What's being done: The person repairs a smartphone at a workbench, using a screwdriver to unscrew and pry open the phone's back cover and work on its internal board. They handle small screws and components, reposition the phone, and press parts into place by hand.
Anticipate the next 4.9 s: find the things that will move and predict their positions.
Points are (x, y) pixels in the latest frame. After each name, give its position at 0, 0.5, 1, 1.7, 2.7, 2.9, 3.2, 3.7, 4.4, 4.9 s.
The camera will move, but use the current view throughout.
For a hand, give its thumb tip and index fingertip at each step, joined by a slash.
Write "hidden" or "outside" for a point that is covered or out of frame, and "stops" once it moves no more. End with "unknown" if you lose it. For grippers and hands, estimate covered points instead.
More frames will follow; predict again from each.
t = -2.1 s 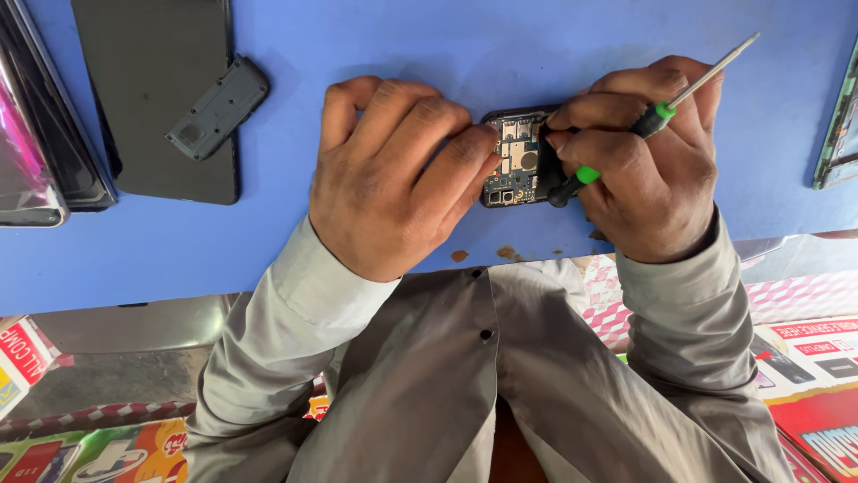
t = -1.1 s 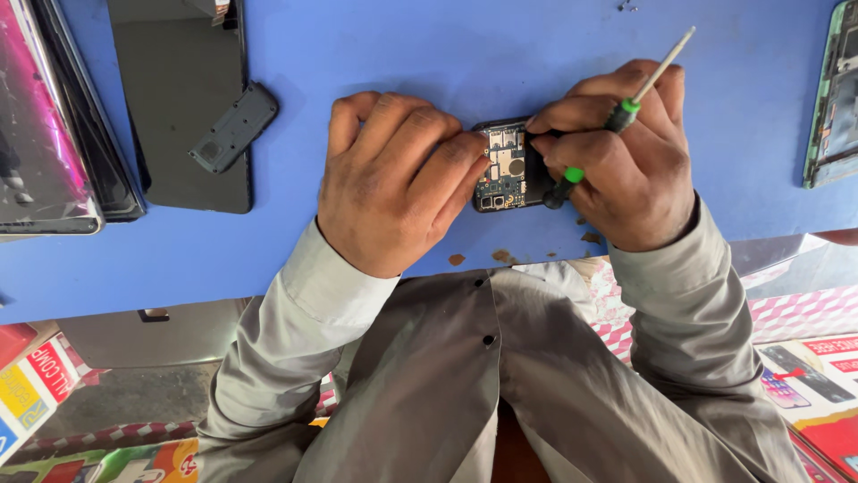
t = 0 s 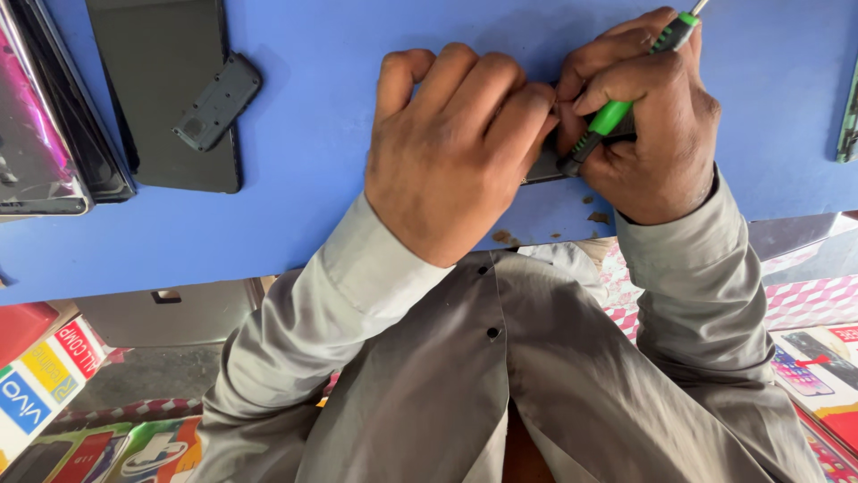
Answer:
green and black screwdriver: (670, 39) (663, 43) (639, 94) (655, 82) (681, 98) (677, 85) (677, 80) (626, 92) (649, 85) (660, 96)
opened smartphone body: (570, 129) (578, 136) (573, 145) (574, 140) (591, 138) (591, 139) (594, 138) (567, 134) (555, 128) (556, 122)
phone motherboard: (507, 153) (514, 162) (522, 172) (524, 155) (534, 146) (542, 164) (545, 164) (517, 146) (509, 143) (509, 142)
left hand: (543, 118)/(535, 103) (559, 98)/(539, 100) (548, 117)/(550, 107) (530, 116)/(535, 102) (566, 115)/(563, 110) (562, 112)/(562, 110) (565, 111)/(562, 106) (488, 137)/(491, 104) (490, 134)/(486, 109) (480, 132)/(490, 111)
right hand: (574, 94)/(603, 97) (571, 103)/(600, 99) (567, 115)/(618, 94) (573, 116)/(630, 93) (585, 110)/(652, 92) (592, 118)/(650, 98) (600, 119)/(647, 104) (563, 100)/(604, 100) (565, 108)/(574, 123) (571, 110)/(591, 139)

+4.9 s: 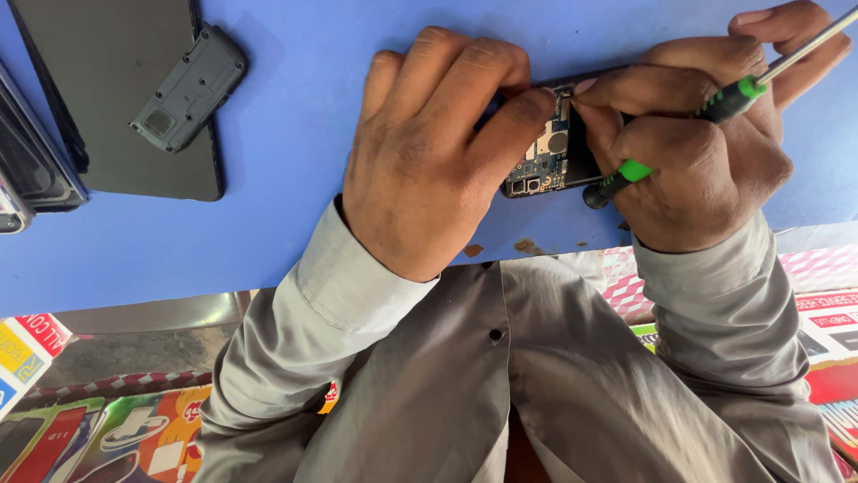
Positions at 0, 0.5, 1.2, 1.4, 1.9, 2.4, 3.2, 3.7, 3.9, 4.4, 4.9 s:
green and black screwdriver: (729, 102) (727, 118) (710, 141) (707, 141) (659, 184) (627, 176) (838, 126) outside outside outside outside
opened smartphone body: (603, 126) (615, 124) (613, 127) (609, 128) (613, 137) (619, 143) (625, 130) (692, 148) (716, 174) (731, 170) (760, 157)
phone motherboard: (543, 145) (552, 144) (550, 152) (548, 153) (544, 161) (544, 162) (551, 154) (596, 162) (622, 202) (638, 201) (650, 193)
left hand: (513, 134)/(529, 111) (523, 134)/(544, 106) (526, 132)/(542, 113) (527, 129)/(538, 117) (522, 128)/(544, 89) (526, 126)/(550, 80) (524, 125)/(539, 114) (556, 132)/(575, 95) (598, 138)/(615, 115) (609, 114)/(617, 114) (616, 102)/(630, 106)
right hand: (612, 107)/(642, 148) (612, 103)/(635, 153) (572, 120)/(620, 146) (573, 121)/(617, 148) (576, 134)/(604, 160) (577, 162)/(596, 176) (661, 131)/(742, 130) outside outside outside outside

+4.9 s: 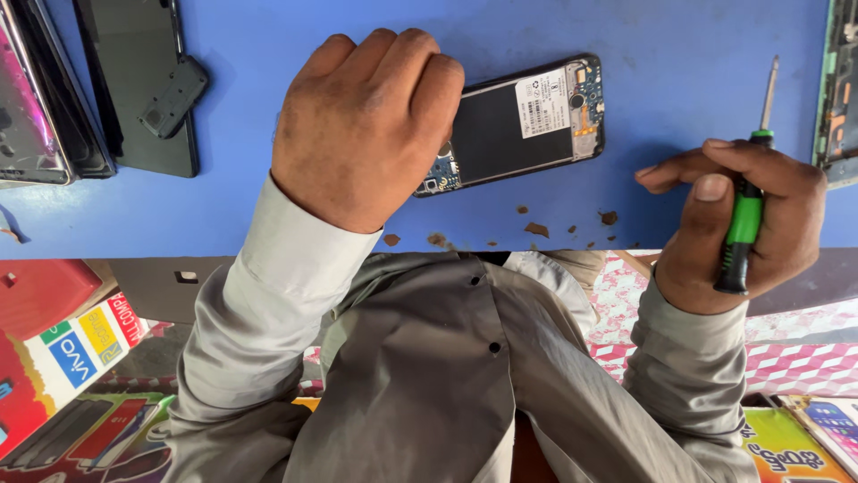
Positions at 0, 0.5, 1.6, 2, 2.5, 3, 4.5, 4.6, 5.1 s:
green and black screwdriver: (757, 156) (722, 132) (516, 105) (511, 113) (512, 112) (627, 176) (457, 152) (457, 149) (467, 146)
opened smartphone body: (496, 130) (445, 117) (413, 135) (431, 130) (442, 125) (423, 122) (436, 105) (436, 103) (443, 99)
phone motherboard: (441, 166) (395, 143) (386, 180) (389, 159) (388, 147) (372, 144) (391, 138) (391, 135) (398, 133)
left hand: (426, 99)/(418, 97) (408, 95)/(405, 78) (384, 106)/(407, 70) (393, 100)/(397, 63) (370, 108)/(357, 86) (336, 153)/(312, 135) (381, 107)/(373, 85) (380, 107)/(374, 81) (387, 107)/(381, 84)
right hand: (712, 174)/(721, 162) (672, 154)/(691, 139) (468, 130)/(458, 110) (475, 134)/(441, 108) (473, 137)/(437, 100) (626, 216)/(640, 140) (452, 153)/(462, 138) (450, 153)/(464, 138) (462, 153)/(477, 138)

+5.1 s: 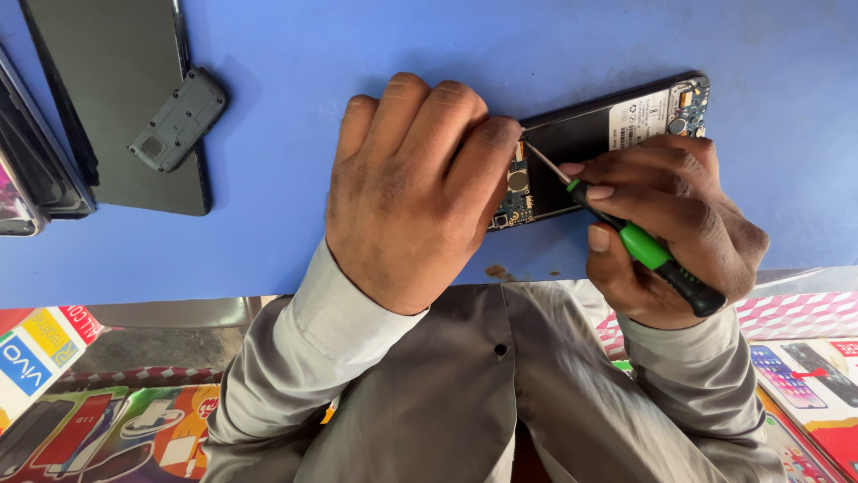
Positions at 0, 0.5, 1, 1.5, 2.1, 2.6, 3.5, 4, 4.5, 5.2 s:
green and black screwdriver: (591, 201) (598, 199) (591, 192) (628, 196) (725, 133) (658, 68) (593, 154) (557, 182) (593, 130) (664, 93)
opened smartphone body: (582, 154) (582, 152) (583, 152) (581, 151) (585, 154) (586, 149) (546, 144) (506, 147) (497, 142) (545, 126)
phone motherboard: (513, 188) (513, 185) (515, 186) (518, 187) (516, 188) (521, 187) (478, 170) (453, 168) (444, 158) (479, 145)
left hand: (490, 148)/(498, 130) (493, 146)/(503, 123) (499, 140)/(505, 121) (510, 132)/(504, 127) (505, 140)/(499, 142) (523, 133)/(509, 142) (462, 235)/(446, 139) (423, 188)/(415, 131) (418, 167)/(411, 123) (464, 207)/(452, 103)
right hand: (585, 209)/(605, 193) (582, 207)/(607, 190) (577, 200)/(600, 187) (611, 211)/(639, 189) (677, 166)/(682, 156) (539, 141)/(586, 135) (512, 148)/(530, 177) (491, 135)/(506, 181) (500, 116)/(513, 166) (525, 103)/(568, 129)

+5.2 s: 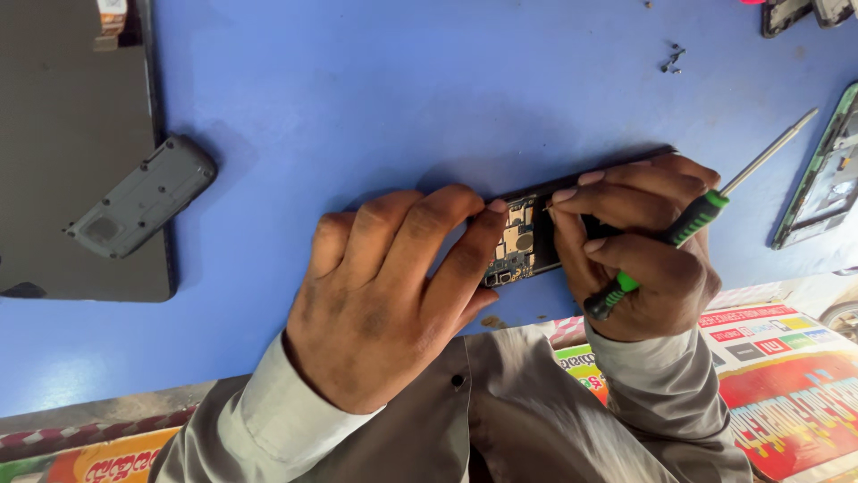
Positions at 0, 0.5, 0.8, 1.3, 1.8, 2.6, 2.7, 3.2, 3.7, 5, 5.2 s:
green and black screwdriver: (697, 217) (713, 164) (708, 147) (706, 153) (664, 262) (651, 303) (684, 293) (721, 355) (781, 382) (758, 305) (754, 286)
opened smartphone body: (571, 223) (563, 223) (562, 224) (563, 221) (574, 215) (575, 194) (572, 191) (548, 216) (541, 212) stops
phone motherboard: (512, 241) (509, 244) (509, 244) (511, 241) (506, 240) (508, 194) (507, 188) (506, 193) (499, 186) stops
left hand: (490, 296)/(496, 208) (500, 271)/(505, 189) (508, 261)/(509, 181) (503, 259)/(505, 178) (488, 304)/(505, 190) (464, 291)/(486, 226) (460, 287)/(479, 236) (460, 310)/(484, 296) outside outside outside
right hand: (544, 194)/(612, 242) (552, 189)/(643, 204) (550, 191)/(642, 188) (550, 185)/(636, 188) (728, 321)/(674, 251) (624, 404)/(668, 269) (628, 396)/(680, 270) (625, 390)/(660, 323) (761, 434)/(732, 349) (745, 368)/(717, 293) (742, 351)/(717, 282)

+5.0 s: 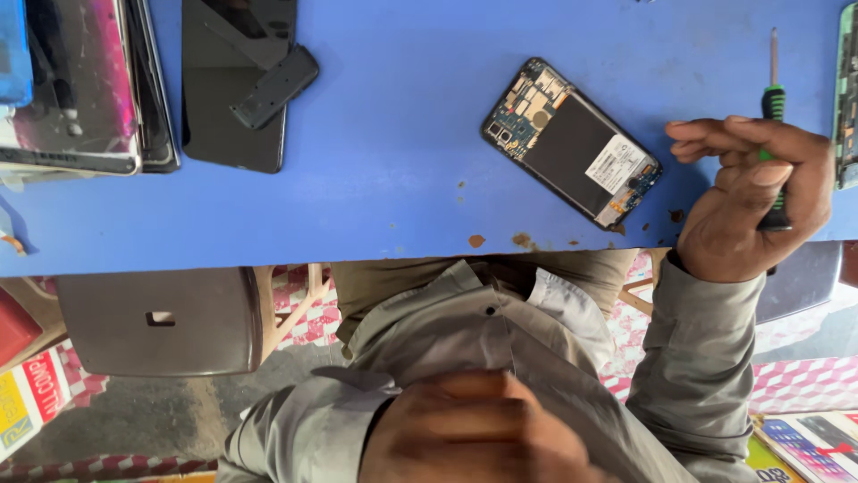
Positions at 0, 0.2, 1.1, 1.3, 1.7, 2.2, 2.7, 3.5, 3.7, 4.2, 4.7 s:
green and black screwdriver: (774, 114) (770, 108) (664, 71) (663, 60) (670, 59) (667, 61) (670, 70) (691, 67) (708, 54) (708, 13) (703, 10)
opened smartphone body: (572, 144) (572, 144) (587, 142) (587, 138) (591, 130) (589, 127) (592, 122) (607, 110) (617, 98) (635, 34) (617, 15)
phone motherboard: (527, 109) (527, 109) (541, 112) (542, 113) (543, 107) (540, 110) (538, 107) (537, 100) (540, 97) (543, 75) (586, 111)
left hand: outside outside (554, 161)/(537, 30) (544, 132)/(541, 16) (536, 120)/(532, 22) (531, 127)/(531, 29) (536, 131)/(531, 29) (578, 99)/outside (581, 88)/outside (602, 51)/outside (609, 83)/outside
right hand: (772, 169)/(742, 136) (774, 170)/(742, 131) (750, 82)/(659, 82) (752, 69)/(661, 75) (759, 57)/(664, 70) (741, 62)/(662, 75) (760, 73)/(665, 85) (759, 63)/(689, 73) (783, 45)/(707, 65) (759, 10)/(706, 31) (717, 52)/(715, 22)

